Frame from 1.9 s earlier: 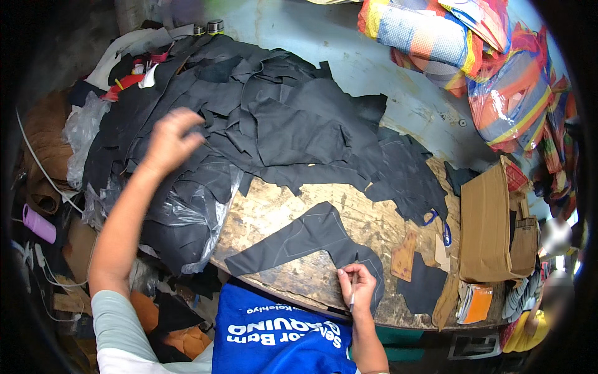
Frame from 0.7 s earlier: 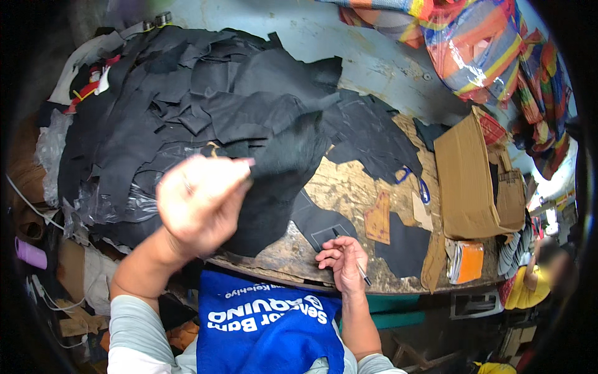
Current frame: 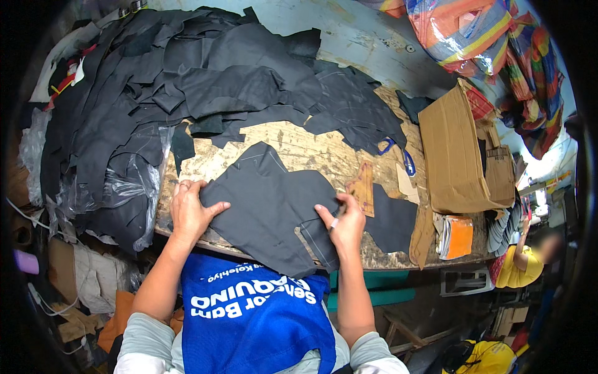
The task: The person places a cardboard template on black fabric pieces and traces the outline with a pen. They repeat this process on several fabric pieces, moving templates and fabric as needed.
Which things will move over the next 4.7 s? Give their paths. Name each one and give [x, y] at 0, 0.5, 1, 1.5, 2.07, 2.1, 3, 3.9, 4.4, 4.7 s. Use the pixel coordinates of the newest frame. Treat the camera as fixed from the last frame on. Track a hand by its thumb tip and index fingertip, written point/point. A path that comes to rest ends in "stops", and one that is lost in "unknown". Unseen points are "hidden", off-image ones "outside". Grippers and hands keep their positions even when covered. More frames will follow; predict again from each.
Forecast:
pen: [335, 223] [382, 229] [405, 210] [334, 217] [392, 215] [396, 213] [364, 217] [348, 211] [344, 218] [344, 217]
V-shaped marked black fabric piece: [262, 159] [262, 159] [262, 159] [258, 170] [254, 180] [253, 179] [254, 142] [259, 142] stops
large black fabric piece: [269, 217] [278, 210] [292, 214] [276, 232] [293, 231] [292, 232] [262, 222] [183, 132] [90, 113] [90, 113]
left hand: [223, 206]/[202, 186] [200, 200]/[193, 195] [210, 215]/[203, 200] [238, 212]/[203, 180] [231, 219]/[238, 183] [229, 225]/[236, 184] [225, 177]/[207, 125] [152, 102]/[146, 114] [152, 126]/[153, 115] [151, 106]/[150, 104]
right hand: [327, 206]/[340, 201] [361, 200]/[373, 201] [381, 189]/[393, 190] [324, 210]/[337, 203] [356, 207]/[375, 200] [361, 208]/[381, 200] [340, 186]/[346, 181] [339, 188]/[345, 185] [338, 191]/[343, 189] [337, 194]/[342, 192]

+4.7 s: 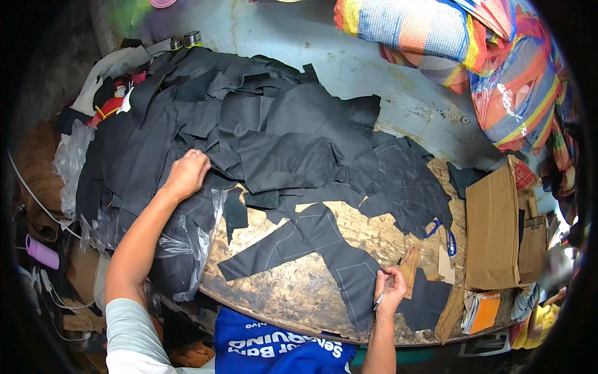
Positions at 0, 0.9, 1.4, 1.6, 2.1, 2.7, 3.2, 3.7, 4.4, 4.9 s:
pen: [382, 295] [367, 301] [379, 296] [385, 307] [418, 316] [362, 289] [385, 309] [397, 305] [396, 306] [407, 308]
small jagged black fabric piece: hidden [305, 272] [320, 262] [324, 279] [319, 287] [318, 308] [282, 286] [259, 283] stops
long black fabric piece: hidden hidden hidden hidden hidden hidden hidden [201, 162] [200, 168] [298, 289]
small cardboard template, one side white: [408, 266] [408, 266] [408, 266] [408, 266] [400, 278] [320, 286] [360, 283] [379, 278] [386, 275] [406, 272]
left hand: [204, 161]/[202, 158] [302, 258]/[315, 265] [289, 270]/[295, 251] [286, 281]/[289, 252] [280, 289]/[282, 276] [282, 289]/[285, 276] [241, 283]/[254, 268] [218, 183]/[221, 175] [175, 71]/[187, 75] [272, 245]/[256, 236]
right hand: [380, 272]/[384, 270] [330, 270]/[331, 251] [355, 266]/[357, 258] [372, 279]/[380, 275] [419, 284]/[418, 279] [339, 287]/[348, 266] [363, 300]/[387, 280] [378, 297]/[401, 281] [381, 293]/[405, 279] [395, 289]/[418, 282]

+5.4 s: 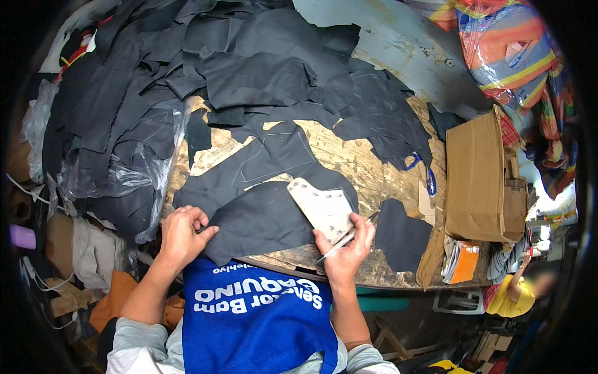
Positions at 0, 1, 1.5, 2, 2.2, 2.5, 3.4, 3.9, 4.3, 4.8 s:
pen: [342, 241] [425, 260] [362, 218] [308, 221] [316, 221] [374, 213] [253, 206] [267, 185] [286, 182] [315, 213]
long black fabric piece: [262, 223] [302, 206] [272, 211] [301, 207] stops
small cardboard template, one side white: [323, 209] [441, 197] [348, 168] [262, 213] [259, 211] [261, 209] [274, 203] [236, 209] [246, 206] [262, 205]
left hand: [215, 232]/[200, 223] [290, 224]/[293, 194] [264, 248]/[250, 202] [272, 276]/[274, 244] [277, 268]/[276, 231] [276, 270]/[275, 231] [272, 273]/[274, 242] [273, 269]/[276, 231] [275, 267]/[277, 223] [274, 264]/[274, 225]
right hand: [317, 233]/[351, 214] [413, 225]/[433, 215] [345, 200]/[355, 184] [284, 232]/[296, 202] [298, 216]/[306, 196] [363, 200]/[355, 188] [228, 213]/[233, 212] [249, 189]/[253, 192] [271, 182]/[274, 187] [300, 206]/[302, 205]

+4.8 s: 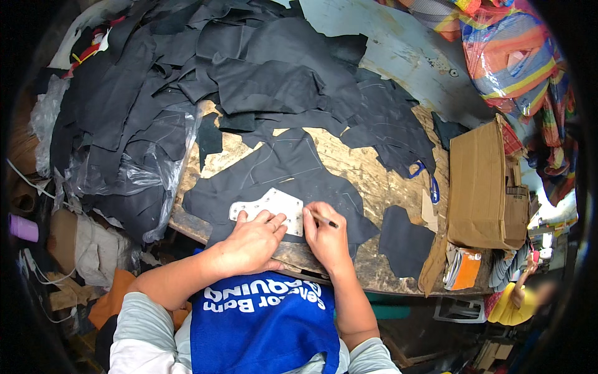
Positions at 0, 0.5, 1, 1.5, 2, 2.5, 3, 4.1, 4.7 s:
pen: [321, 218] [265, 235] [341, 245] [317, 285] [366, 236] [378, 249] [352, 235] [371, 198] [391, 233]
small cardboard template, one side white: [271, 209] [286, 213] [287, 216] [260, 307] [325, 220] [327, 221] [327, 219] stops
left hand: [280, 266]/[281, 229] [284, 191]/[282, 196] [282, 219]/[285, 195] [242, 284]/[237, 281] [330, 281]/[340, 248] [333, 293]/[345, 251] [332, 293]/[343, 253] [331, 284]/[344, 239] [330, 280]/[344, 236]
right hand: [307, 210]/[309, 210] [243, 230]/[245, 224] [319, 238]/[320, 238] [290, 276]/[280, 246] [351, 223]/[358, 213] [361, 233]/[368, 226] [332, 234]/[330, 231] [349, 192]/[349, 197] [376, 222]/[372, 227]

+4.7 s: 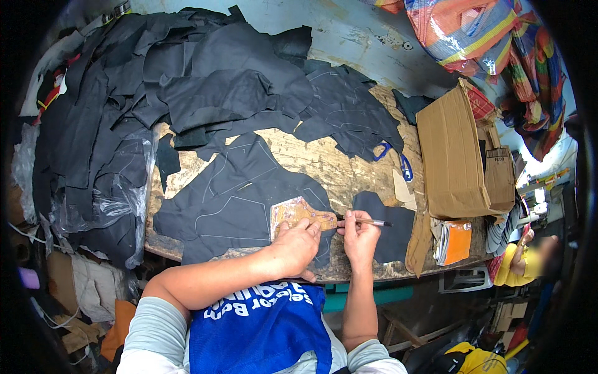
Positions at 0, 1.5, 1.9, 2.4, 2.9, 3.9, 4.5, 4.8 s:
pen: [364, 221] [322, 210] [279, 205] [308, 259] [431, 268] [445, 297] [427, 261] [429, 268]
small cardboard template, one side white: [299, 216] [285, 254] [272, 252] [273, 243] [445, 244] hidden hidden hidden
small rounded black fabric piece: [391, 229] [391, 229] [391, 229] [391, 229] [391, 229] [474, 263] [425, 239] [432, 240]
left hand: [310, 278]/[316, 232] [285, 278]/[292, 267] [287, 277]/[292, 262] [286, 274]/[286, 263] [223, 223]/[203, 195] [205, 210]/[204, 203] [305, 366]/[355, 358] outside
right hand: [347, 212]/[344, 218] [298, 202]/[300, 205] [255, 204]/[259, 204] [295, 250]/[298, 241] [425, 251]/[439, 251] [469, 275]/[478, 273] [443, 245]/[450, 234] [448, 251]/[455, 240]

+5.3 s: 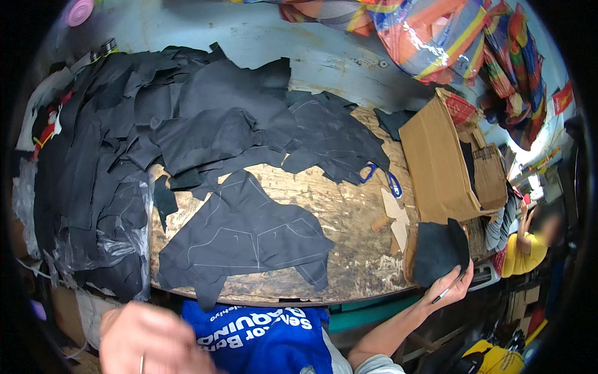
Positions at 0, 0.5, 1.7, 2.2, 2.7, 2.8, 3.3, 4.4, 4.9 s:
pen: [447, 290] [445, 292] [401, 258] [409, 273] [402, 278] [406, 279] [393, 265] stops
long black fabric piece: [248, 245] [248, 243] [251, 239] [244, 241] [245, 241] [245, 240] [111, 213] [258, 224] [258, 224]
small rounded black fabric piece: [439, 252] [435, 256] [392, 185] stops
large brown cardboard template: hidden hidden [419, 246] [399, 230] [371, 235] [380, 232] [387, 236] stops
left hand: outside [211, 259]/[194, 230] [196, 242]/[192, 236] [191, 235]/[191, 226] [188, 234]/[189, 226] [184, 234]/[185, 226] [77, 182]/[84, 162] [197, 289]/[192, 265] [173, 138]/[167, 115]
right hand: [458, 267]/[467, 258] [451, 270]/[461, 261] [390, 249]/[402, 245] [411, 249]/[411, 250] [399, 250]/[394, 252] [405, 250]/[401, 251] [400, 252]/[403, 251] stops

